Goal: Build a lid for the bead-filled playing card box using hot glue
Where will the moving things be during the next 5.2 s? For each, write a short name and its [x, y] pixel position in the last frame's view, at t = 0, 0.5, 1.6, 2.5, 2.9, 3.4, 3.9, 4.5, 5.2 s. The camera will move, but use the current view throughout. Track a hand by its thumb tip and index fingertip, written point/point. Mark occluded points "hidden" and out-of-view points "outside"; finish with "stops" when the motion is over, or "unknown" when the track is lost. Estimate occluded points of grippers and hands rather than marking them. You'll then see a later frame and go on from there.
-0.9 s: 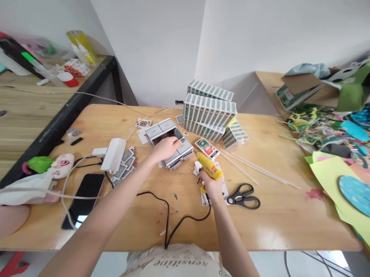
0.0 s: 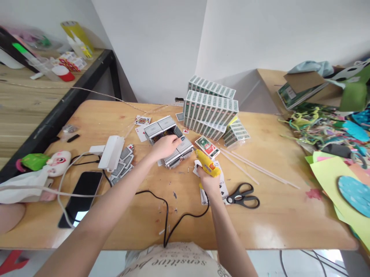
yellow hot glue gun: [207, 165] [206, 166] [208, 167] [210, 172] [199, 163] [180, 149] [171, 148] [181, 154] [179, 154]
long translucent glue stick: [239, 167] [239, 167] [239, 167] [239, 167] [236, 168] [238, 166] [244, 188] [234, 190] [224, 190]
left hand: [182, 140]/[178, 147] [182, 140]/[178, 147] [195, 187]/[195, 184] [212, 196]/[210, 177] [203, 180]/[199, 169] [185, 159]/[179, 161] [179, 156]/[172, 159] [191, 169]/[181, 164] [186, 170]/[179, 163]
right hand: [199, 167]/[201, 168] [199, 169]/[202, 171] [198, 171]/[202, 177] unknown

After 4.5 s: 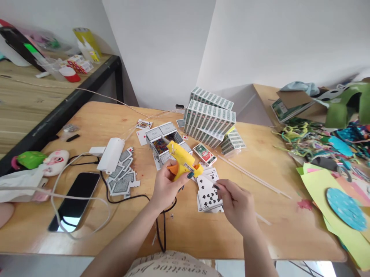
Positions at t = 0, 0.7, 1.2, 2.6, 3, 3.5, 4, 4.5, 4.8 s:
yellow hot glue gun: [183, 159] [181, 159] [183, 157] [201, 161] [204, 161] [200, 160] [211, 169] [215, 174] [210, 170]
long translucent glue stick: [231, 195] [222, 195] [227, 193] [238, 192] [248, 201] [251, 194] [261, 210] [278, 222] [273, 213]
left hand: [191, 174]/[182, 169] [187, 175]/[180, 168] [187, 174]/[180, 168] [201, 186]/[205, 178] [202, 179]/[202, 172] [199, 179]/[201, 179] [200, 195]/[204, 189] [181, 151]/[180, 145] [183, 149]/[179, 150]
right hand: [219, 186]/[215, 191] [210, 184]/[207, 198] [210, 185]/[206, 188] [219, 174]/[213, 175] [225, 175]/[219, 171] [207, 191]/[202, 181] [205, 174]/[201, 169] [208, 176]/[205, 176] [203, 173]/[201, 175]

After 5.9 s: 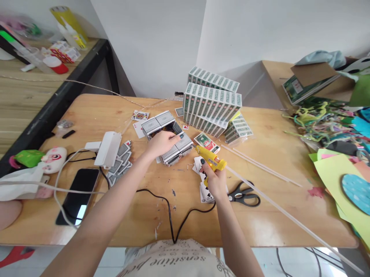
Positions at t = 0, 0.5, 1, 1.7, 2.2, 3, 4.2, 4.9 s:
yellow hot glue gun: [210, 159] [210, 160] [208, 161] [206, 162] [206, 163] [205, 163] [204, 164] hidden
left hand: [181, 137]/[175, 146] [181, 138]/[174, 146] [181, 137]/[174, 146] [180, 137]/[172, 145] [181, 137]/[173, 145] [181, 137]/[175, 145] [181, 137]/[175, 145] [268, 212]/[276, 205]
right hand: [204, 161]/[202, 169] [202, 163]/[203, 172] [200, 164]/[201, 172] [199, 165]/[200, 173] [199, 165]/[200, 171] [197, 167]/[198, 174] [197, 167]/[198, 175] unknown

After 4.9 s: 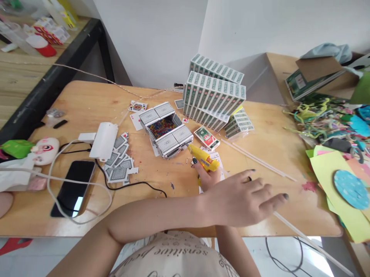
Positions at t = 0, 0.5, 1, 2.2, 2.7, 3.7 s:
yellow hot glue gun: hidden hidden [209, 166] [201, 160] stops
left hand: [269, 206]/[276, 200] [260, 198]/[250, 198] [208, 143]/[213, 136] [178, 131]/[178, 129] stops

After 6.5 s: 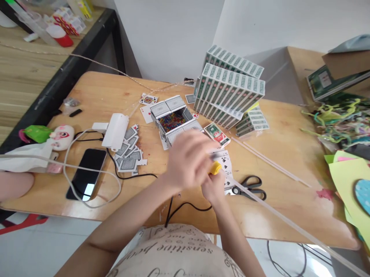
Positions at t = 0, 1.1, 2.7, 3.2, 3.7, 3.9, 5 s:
yellow hot glue gun: [214, 168] [201, 161] [200, 166] [195, 166] [192, 167] [193, 167] [197, 165]
long translucent glue stick: [282, 217] [284, 225] [281, 224] stops
left hand: [211, 157]/[217, 146] [178, 127]/[177, 132] [189, 138]/[198, 132] [268, 215]/[263, 211] [268, 219]/[261, 213] [271, 222]/[260, 215] [269, 221]/[264, 213]
right hand: [198, 161]/[197, 166] [194, 165]/[195, 171] [190, 168]/[190, 173] [188, 168]/[192, 174] [186, 171]/[188, 173] [186, 170]/[189, 176] [190, 167]/[197, 177]

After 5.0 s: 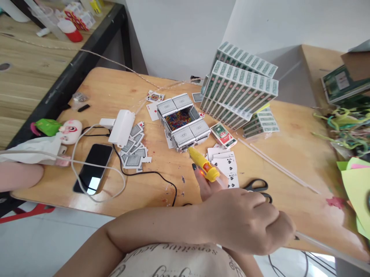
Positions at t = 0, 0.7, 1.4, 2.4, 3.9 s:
yellow hot glue gun: [203, 165] [210, 163] hidden [254, 151] [253, 152]
long translucent glue stick: [297, 234] [298, 239] hidden [307, 184] [298, 180]
left hand: [279, 229]/[273, 219] [279, 229]/[272, 221] [229, 174]/[241, 163] [189, 122]/[187, 127] [205, 122]/[194, 129]

